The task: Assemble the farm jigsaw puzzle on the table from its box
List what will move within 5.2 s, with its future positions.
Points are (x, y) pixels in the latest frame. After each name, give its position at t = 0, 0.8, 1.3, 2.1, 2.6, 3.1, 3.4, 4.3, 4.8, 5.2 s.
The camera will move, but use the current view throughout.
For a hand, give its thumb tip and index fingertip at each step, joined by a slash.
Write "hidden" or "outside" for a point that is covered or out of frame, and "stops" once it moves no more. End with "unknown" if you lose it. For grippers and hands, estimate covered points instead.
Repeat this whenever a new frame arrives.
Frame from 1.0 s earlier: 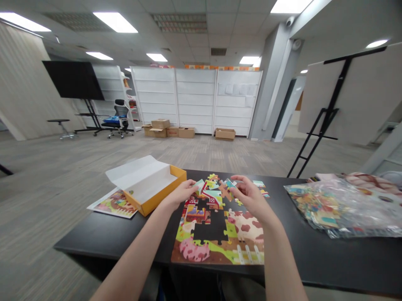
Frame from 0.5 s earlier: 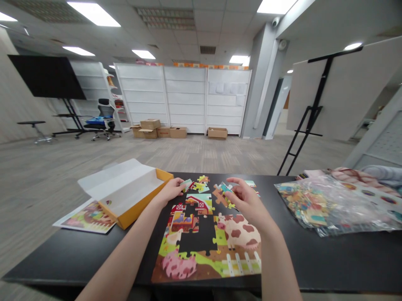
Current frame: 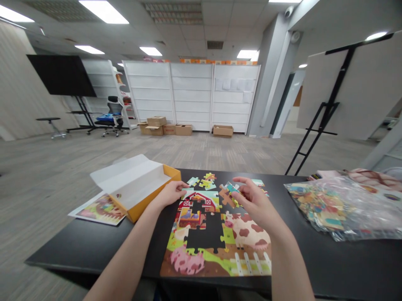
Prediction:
pale blue and green puzzle piece: (187, 191) (184, 195) (181, 195) (180, 196) (183, 196) hidden hidden (182, 197) stops
teal and brown puzzle piece: (229, 193) (235, 202) hidden hidden hidden hidden hidden hidden (221, 203) (217, 202)
left hand: (188, 193)/(189, 189) (187, 195)/(191, 192) (188, 197)/(191, 194) (189, 196)/(192, 195) (193, 197)/(193, 195) (193, 198)/(192, 196) (192, 198)/(191, 195) (187, 199)/(191, 195) (223, 215)/(226, 196) (213, 207)/(214, 198)
right hand: (233, 192)/(232, 182) (239, 196)/(232, 195) (222, 193)/(219, 199) (204, 207)/(197, 202) (201, 210)/(196, 202) (201, 209)/(198, 204) (202, 209)/(200, 205) (227, 195)/(231, 206) (219, 188)/(219, 191) (225, 191)/(223, 195)

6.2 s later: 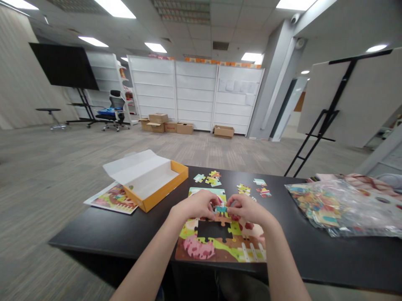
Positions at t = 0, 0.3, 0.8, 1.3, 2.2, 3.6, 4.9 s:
teal and brown puzzle piece: (220, 213) (221, 214) (222, 227) (225, 228) (221, 230) stops
puzzle piece with farmer's face: hidden hidden hidden hidden (254, 199) (220, 211) (220, 212)
left hand: (213, 220)/(218, 210) (213, 218)/(218, 210) (215, 232)/(219, 222) (224, 236)/(222, 224) (221, 232)/(225, 225) (216, 209)/(221, 207) (218, 220)/(217, 218)
right hand: (227, 211)/(229, 209) (229, 210)/(230, 210) (233, 207)/(233, 206) (236, 205)/(236, 205) (251, 200)/(253, 198) (225, 210)/(227, 208) (230, 220)/(227, 213)

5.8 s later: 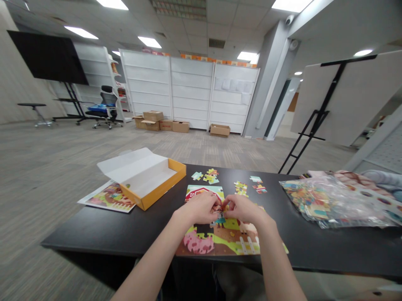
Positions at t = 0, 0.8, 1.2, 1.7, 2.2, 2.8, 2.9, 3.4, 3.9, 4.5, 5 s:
left hand: (217, 214)/(216, 212) (220, 215)/(214, 213) (216, 214)/(214, 213) (218, 213)/(214, 214) (216, 217)/(211, 214) (214, 216)/(212, 216) (214, 216)/(211, 215) (217, 217)/(210, 214) (217, 218)/(212, 213) (217, 218)/(212, 215) (207, 210)/(210, 215)
right hand: (227, 216)/(224, 209) (226, 216)/(223, 208) (227, 218)/(222, 208) (226, 218)/(222, 209) (226, 218)/(222, 208) (225, 219)/(223, 217) (226, 219)/(222, 216) (227, 219)/(223, 214) (226, 217)/(221, 211) (227, 217)/(221, 211) (231, 212)/(226, 212)

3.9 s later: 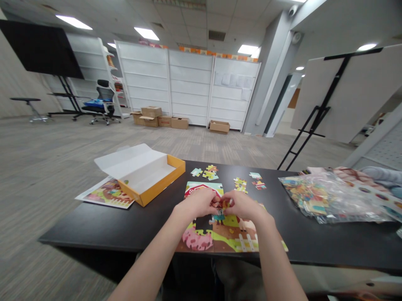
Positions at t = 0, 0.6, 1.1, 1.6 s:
left hand: (217, 214)/(212, 209) (216, 214)/(212, 210) (207, 206)/(210, 210) (198, 207)/(202, 211)
right hand: (226, 213)/(221, 207) (226, 212)/(221, 207) (231, 208)/(226, 208) (229, 212)/(226, 215)

